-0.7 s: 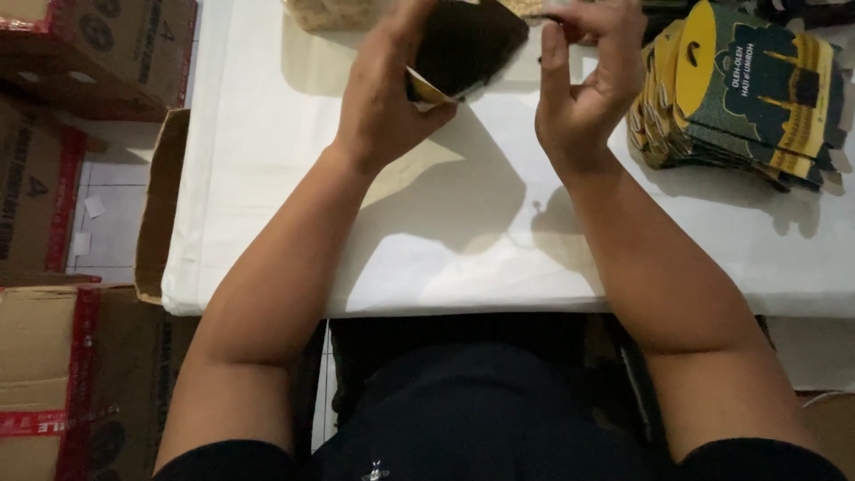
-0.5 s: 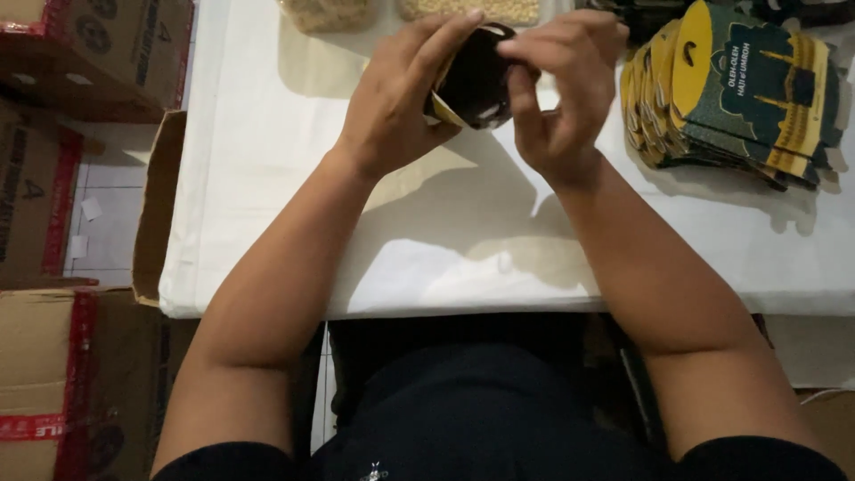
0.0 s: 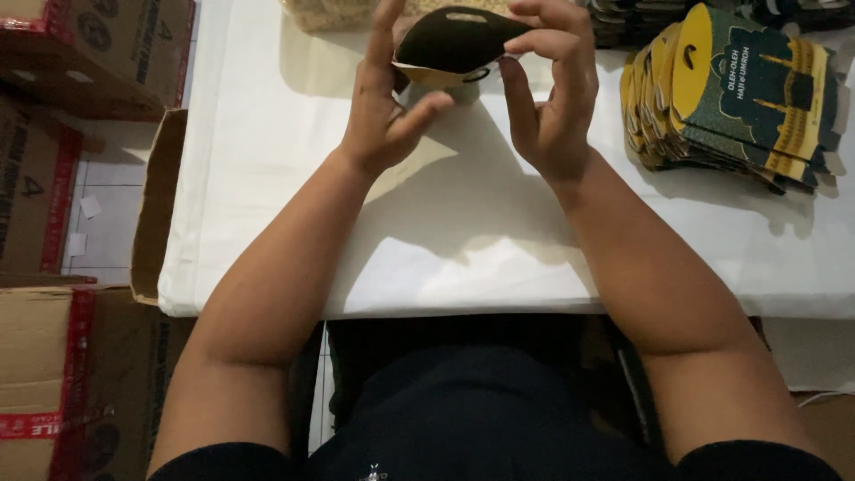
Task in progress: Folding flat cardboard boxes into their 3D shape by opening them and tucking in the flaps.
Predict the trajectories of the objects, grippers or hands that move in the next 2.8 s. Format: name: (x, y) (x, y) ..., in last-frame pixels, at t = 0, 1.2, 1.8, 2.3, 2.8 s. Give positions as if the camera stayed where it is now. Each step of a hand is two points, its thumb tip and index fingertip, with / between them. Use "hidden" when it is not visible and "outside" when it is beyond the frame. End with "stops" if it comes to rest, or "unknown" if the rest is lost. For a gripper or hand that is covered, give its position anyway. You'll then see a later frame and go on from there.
green and yellow cardboard gift box: (458, 56) (454, 68) (452, 73) (455, 71) (457, 55)
left hand: (451, 98)/outside (421, 46)/outside (435, 43)/(431, 48) (416, 31)/(434, 39) (427, 75)/outside
right hand: (510, 56)/(511, 47) (498, 56)/(529, 1) (460, 75)/(461, 19) (520, 45)/(515, 24) (483, 63)/outside

